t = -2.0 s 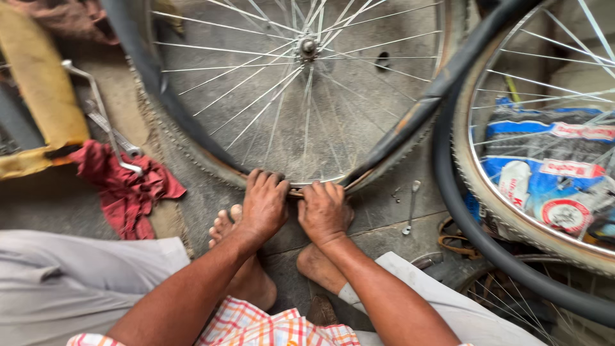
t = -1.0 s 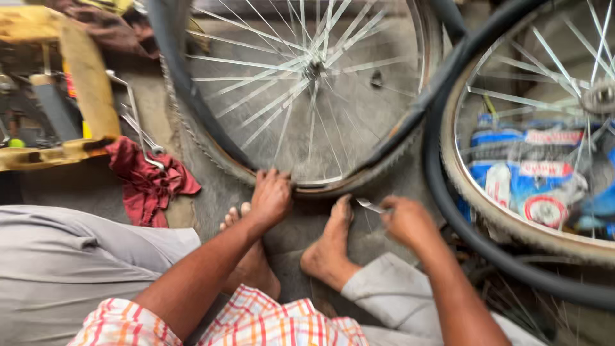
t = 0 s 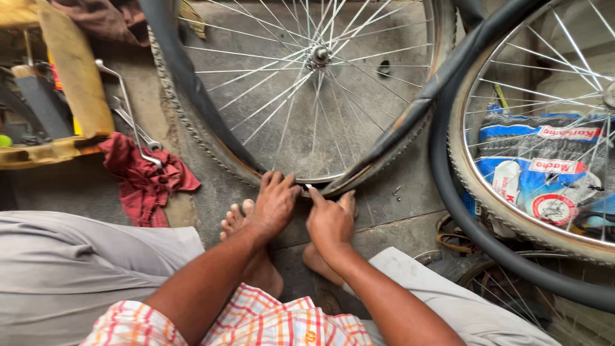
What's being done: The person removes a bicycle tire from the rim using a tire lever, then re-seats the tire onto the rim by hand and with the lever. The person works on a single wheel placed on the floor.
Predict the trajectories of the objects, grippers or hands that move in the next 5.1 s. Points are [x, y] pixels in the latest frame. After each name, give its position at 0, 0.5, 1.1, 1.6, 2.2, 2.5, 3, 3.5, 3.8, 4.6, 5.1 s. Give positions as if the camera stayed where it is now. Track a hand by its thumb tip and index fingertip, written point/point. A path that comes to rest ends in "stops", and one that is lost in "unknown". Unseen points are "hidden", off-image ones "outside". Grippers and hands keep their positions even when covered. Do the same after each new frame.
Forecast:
bicycle wheel with tire and loose inner tube: [320, 55] [314, 50] [311, 47] [312, 52] [312, 52] [311, 55] [311, 55] [307, 50] stops
metal tire lever: [310, 189] [309, 187] [308, 185] [309, 186] [311, 188] [303, 204] [290, 230] stops
left hand: [296, 193]/[299, 190] [293, 192]/[294, 190] [293, 187]/[296, 181] [295, 193]/[294, 186] [295, 195]/[295, 188] [298, 192]/[296, 186] [294, 194]/[295, 185] [294, 192]/[294, 183] [294, 201]/[281, 181] [295, 193]/[292, 183] [296, 195]/[294, 182]
right hand: [316, 204]/[311, 189] [314, 190]/[311, 186] [317, 193]/[313, 186] [316, 194]/[312, 188] [322, 197]/[316, 190] [335, 231]/[334, 222] [308, 202]/[311, 191] [310, 201]/[309, 187] [311, 200]/[312, 188] [307, 199]/[305, 187] [307, 199]/[309, 179]

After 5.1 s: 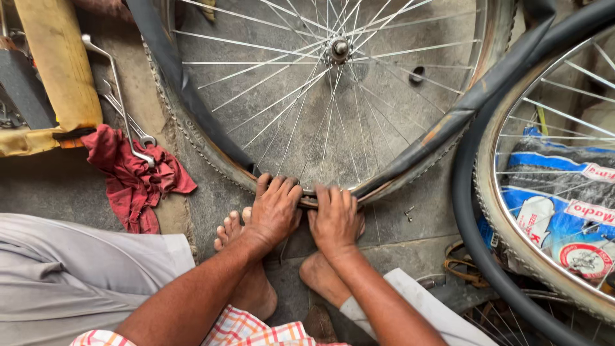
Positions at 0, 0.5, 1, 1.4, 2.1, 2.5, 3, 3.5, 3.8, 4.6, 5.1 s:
bicycle wheel with tire and loose inner tube: [339, 49] [336, 51] [334, 50] [335, 50] [335, 50] [343, 51] [341, 50] [337, 55] [343, 61] [342, 58] [342, 55]
small metal valve pin: [409, 210] [409, 210] [409, 210] [409, 210] [409, 210] [409, 210] hidden hidden hidden [313, 191] [310, 188]
left hand: [297, 207]/[297, 192] [294, 204]/[297, 190] [296, 202]/[299, 188] [295, 202]/[296, 190] [294, 200]/[295, 190] [296, 206]/[300, 195] [301, 224]/[294, 194] [296, 219]/[297, 190] [302, 221]/[305, 195] stops
right hand: [309, 212]/[314, 192] [310, 208]/[311, 186] [311, 211]/[314, 192] [310, 207]/[311, 194] [309, 211]/[312, 193] [308, 210]/[313, 199] [395, 189]/[394, 182] [403, 206]/[407, 209] [373, 181]/[374, 173] [313, 184]/[317, 182] [311, 183]/[316, 183]

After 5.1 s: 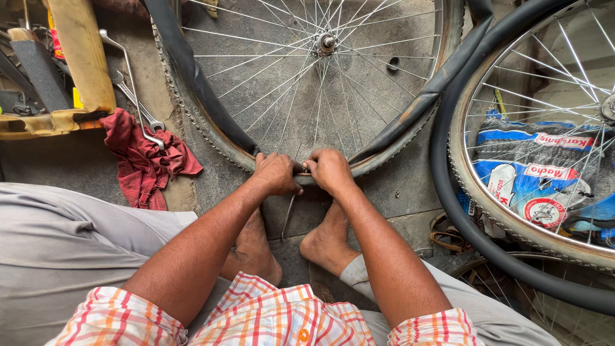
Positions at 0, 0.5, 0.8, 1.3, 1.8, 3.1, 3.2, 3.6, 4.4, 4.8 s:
bicycle wheel with tire and loose inner tube: [327, 42] [324, 45] [326, 47] [328, 47] [329, 47] [323, 46] [322, 46] [321, 43] [317, 49] [318, 54]
left hand: [301, 197]/[298, 175] [298, 198]/[292, 179] [289, 184]/[286, 175] [288, 152]/[289, 151] [288, 154]/[292, 151] [293, 164]/[297, 155] [294, 166]/[298, 157] [296, 169]/[300, 166] [290, 168]/[291, 156] [290, 169]/[290, 160]
right hand: [306, 162]/[310, 163] [303, 193]/[302, 171] [304, 193]/[299, 175] [306, 193]/[304, 180] [303, 193]/[309, 185] [305, 190]/[308, 184] [305, 193]/[307, 185] [305, 191]/[309, 183] [307, 193]/[309, 184] [307, 192]/[308, 190]

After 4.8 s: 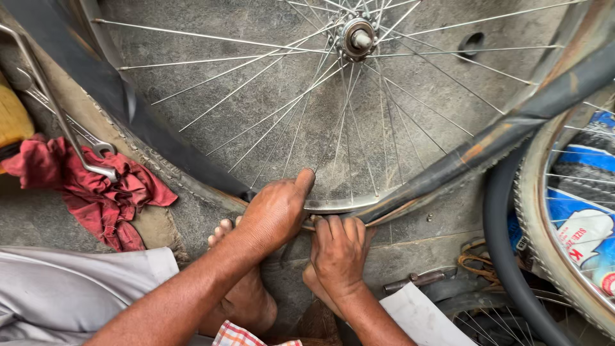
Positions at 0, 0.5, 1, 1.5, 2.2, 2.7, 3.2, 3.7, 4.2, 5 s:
bicycle wheel with tire and loose inner tube: [357, 39] [364, 38] [361, 41] [360, 37] [369, 23] [370, 23] [367, 23] stops
left hand: [299, 198]/[300, 188] [298, 197]/[300, 185] [301, 195]/[300, 186] [302, 195]/[304, 182] [304, 208]/[311, 193] [306, 215]/[311, 193] [305, 216]/[312, 196] [307, 217]/[309, 189] [304, 210]/[311, 187] [305, 208]/[311, 190]
right hand: [317, 231]/[318, 229] [319, 233]/[321, 223] [316, 229]/[321, 218] [321, 228]/[329, 196] [327, 220]/[326, 182] [326, 221]/[325, 181] [325, 222]/[327, 192] [326, 220]/[325, 190] [323, 222]/[322, 184] [330, 214]/[334, 175]

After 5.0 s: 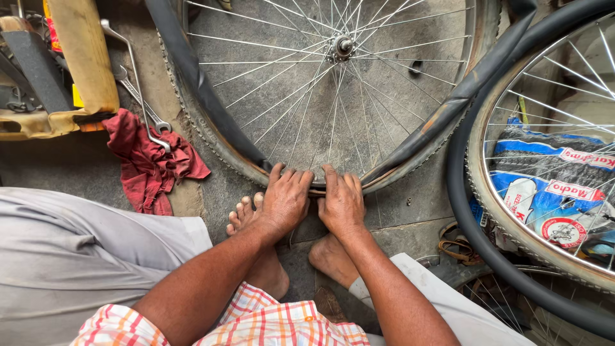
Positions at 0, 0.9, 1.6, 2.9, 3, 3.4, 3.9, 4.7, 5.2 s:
left hand: [304, 193]/[309, 176] [304, 195]/[308, 179] [302, 195]/[307, 173] [302, 192]/[307, 179] [302, 190]/[308, 178] [303, 191]/[307, 180] [295, 204]/[293, 183] [301, 188]/[305, 174] [302, 187]/[308, 168]
right hand: [324, 198]/[326, 162] [324, 197]/[325, 167] [318, 202]/[318, 163] [322, 200]/[322, 161] [322, 196]/[321, 163] [322, 197]/[323, 166] [318, 199]/[324, 184] [318, 195]/[322, 182] [320, 190]/[314, 166]

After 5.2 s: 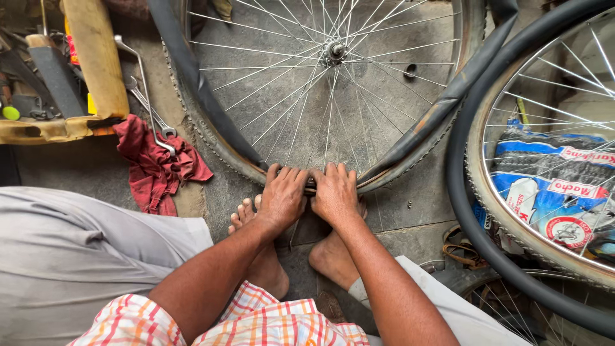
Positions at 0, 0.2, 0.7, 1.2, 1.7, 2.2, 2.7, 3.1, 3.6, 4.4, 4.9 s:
left hand: [301, 192]/[306, 173] [302, 195]/[305, 178] [303, 191]/[305, 181] [299, 192]/[304, 182] [297, 193]/[294, 187] [300, 195]/[305, 180] [301, 193]/[302, 185] [300, 196]/[303, 187] [300, 194]/[301, 185] [299, 198]/[302, 182] [297, 190]/[301, 179]
right hand: [319, 195]/[313, 172] [318, 197]/[314, 174] [320, 194]/[317, 167] [321, 194]/[318, 166] [315, 203]/[317, 186] [316, 202]/[317, 183] [313, 202]/[314, 186] [315, 201]/[316, 187] [316, 199]/[319, 183] [311, 202]/[313, 178] [318, 188]/[313, 170]

